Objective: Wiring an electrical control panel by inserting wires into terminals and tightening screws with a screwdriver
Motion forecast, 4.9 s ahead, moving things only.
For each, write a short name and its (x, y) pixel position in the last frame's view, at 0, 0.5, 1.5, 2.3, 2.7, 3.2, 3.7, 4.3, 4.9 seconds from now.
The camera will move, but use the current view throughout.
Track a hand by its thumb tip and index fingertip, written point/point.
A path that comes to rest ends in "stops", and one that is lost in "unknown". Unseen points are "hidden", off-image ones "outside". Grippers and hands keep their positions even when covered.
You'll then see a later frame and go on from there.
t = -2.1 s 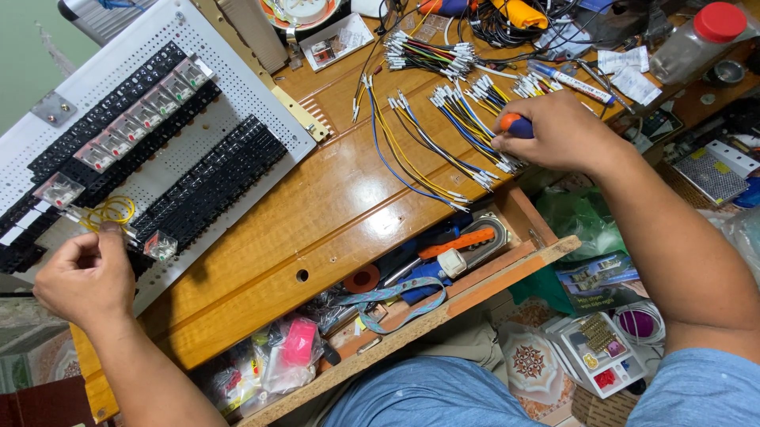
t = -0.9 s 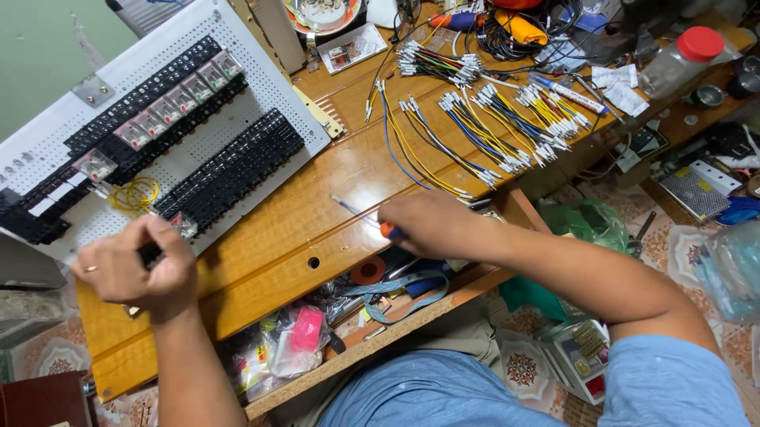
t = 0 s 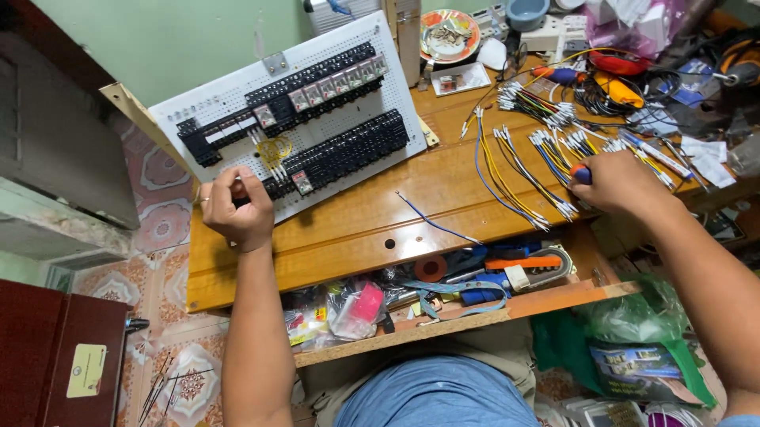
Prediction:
orange and blue screwdriver: (583, 174) (603, 157) (469, 213) (559, 163) (620, 153) (592, 153) (579, 148) (579, 138) (607, 119)
blue wire with white ends: hidden hidden (444, 208) (435, 225) stops
right hand: (574, 188)/(586, 183) (587, 164)/(606, 177) (462, 224)/(465, 211) (531, 171)/(547, 172) (596, 158)/(609, 163) (580, 162)/(582, 162) (567, 159)/(589, 162) (567, 152)/(588, 157) (587, 125)/(600, 128)

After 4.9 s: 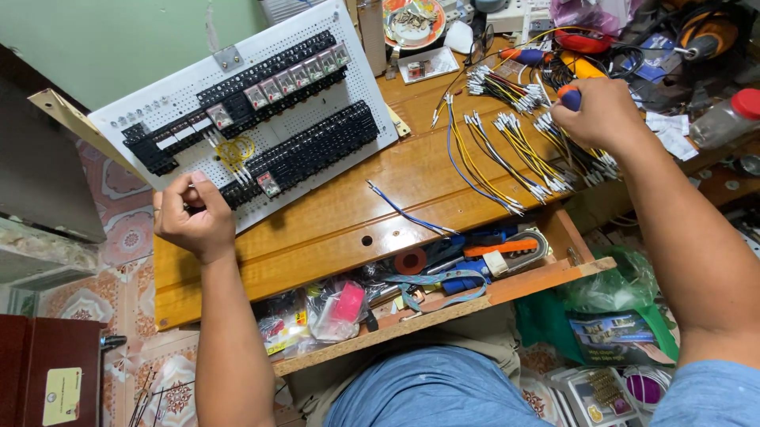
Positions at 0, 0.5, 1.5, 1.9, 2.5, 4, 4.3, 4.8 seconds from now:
orange and blue screwdriver: (571, 100) (415, 173) (542, 94) (539, 103) (524, 109) (407, 169) (361, 177) (369, 191)
white wire: hidden hidden hidden hidden hidden (356, 197) (313, 213) (306, 203)
left hand: (194, 176)/(200, 180) (191, 173)/(194, 177) (193, 175)/(198, 179) (194, 176)/(196, 178) (193, 175)/(198, 179) (330, 217)/(329, 198) (306, 191)/(317, 195) (290, 187)/(295, 184)
right hand: (553, 106)/(565, 109) (415, 188)/(429, 178) (528, 110)/(534, 106) (525, 122)/(524, 112) (514, 130)/(507, 112) (356, 181)/(355, 150) (325, 188)/(320, 173) (338, 209)/(336, 198)

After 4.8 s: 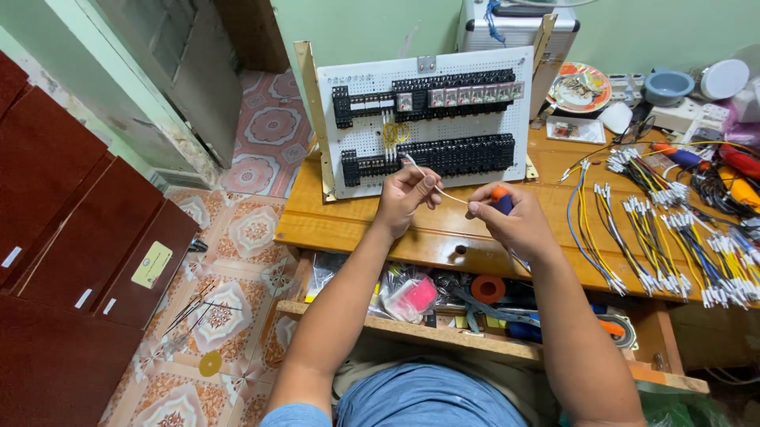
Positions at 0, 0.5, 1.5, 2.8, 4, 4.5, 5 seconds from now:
orange and blue screwdriver: (503, 203) (550, 183) (498, 209) (512, 198) (499, 209) (498, 211) (502, 205)
white wire: (442, 192) (482, 196) (471, 193) (467, 201) (463, 208) stops
left hand: (435, 175)/(437, 175) (452, 216)/(460, 205) (470, 203)/(478, 194) (459, 196)/(468, 199) (458, 204)/(462, 205) stops
right hand: (470, 206)/(471, 197) (522, 175)/(519, 169) (470, 214)/(470, 220) (480, 194)/(480, 189) (476, 206)/(472, 200) (473, 209)/(471, 205) (474, 200)/(475, 196)

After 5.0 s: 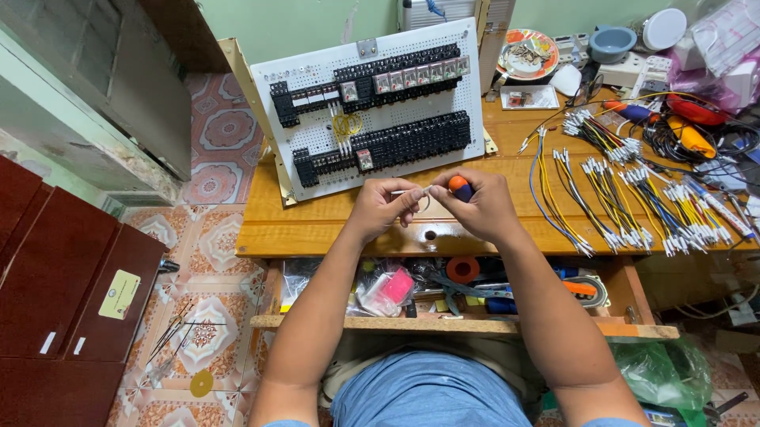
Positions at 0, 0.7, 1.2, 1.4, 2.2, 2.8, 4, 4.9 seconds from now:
white wire: (425, 197) (426, 196) (426, 198) (427, 199) (426, 195) (423, 182) (421, 188) (420, 174)
left hand: (420, 193)/(424, 192) (423, 191)/(426, 186) (423, 193)/(427, 187) (425, 194)/(429, 188) (422, 188)/(427, 183) (414, 177)/(417, 166) (420, 181)/(420, 175) (407, 172)/(405, 170)

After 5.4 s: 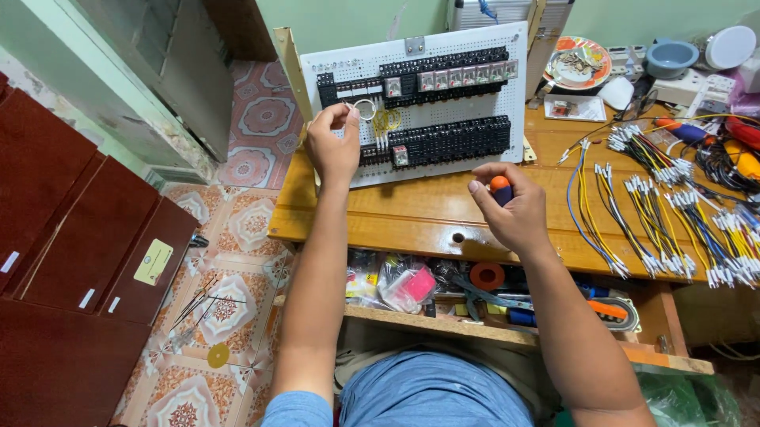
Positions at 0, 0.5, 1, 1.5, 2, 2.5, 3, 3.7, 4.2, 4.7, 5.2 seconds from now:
orange and blue screwdriver: (502, 193) (500, 192) (497, 193) (487, 196) (493, 191) (494, 190) (491, 190) (489, 192) (489, 193) (489, 194) (481, 191)
white wire: (363, 110) (359, 120) (365, 117) (368, 117) (366, 121) (365, 121) (363, 121) (367, 128) stops
left hand: (354, 111)/(351, 114) (358, 119)/(357, 122) (370, 112)/(367, 111) (371, 114)/(368, 114) (371, 115)/(368, 115) (374, 119)/(369, 112) (370, 114)/(366, 113) (376, 134)/(373, 118) (369, 128)/(367, 115) stops
right hand: (474, 182)/(476, 171) (472, 183)/(474, 173) (468, 187)/(469, 177) (460, 192)/(461, 182) (467, 190)/(468, 179) (471, 189)/(473, 177) (469, 189)/(471, 177) (468, 188)/(470, 177) (468, 188)/(469, 178) (465, 189)/(467, 178) (461, 191)/(458, 176)

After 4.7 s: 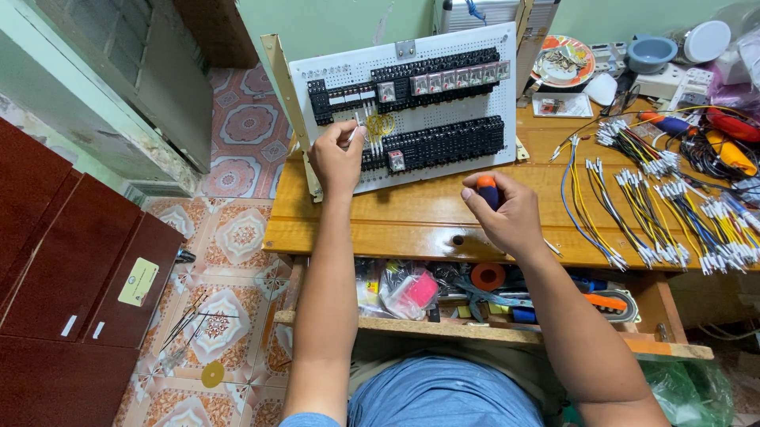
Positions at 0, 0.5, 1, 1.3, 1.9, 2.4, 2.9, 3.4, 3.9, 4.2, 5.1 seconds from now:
orange and blue screwdriver: (489, 196) (483, 194) (449, 133) (387, 102) (374, 101) (368, 111) (359, 97) (360, 86) (363, 84) (361, 86) (362, 79)
right hand: (464, 192)/(466, 180) (463, 195)/(459, 180) (421, 139)/(425, 118) (374, 107)/(379, 92) (362, 106)/(368, 91) (363, 117)/(362, 104) (351, 108)/(357, 101) (347, 102)/(353, 95) (356, 107)/(348, 90) (348, 112)/(352, 97) (361, 99)/(349, 91)

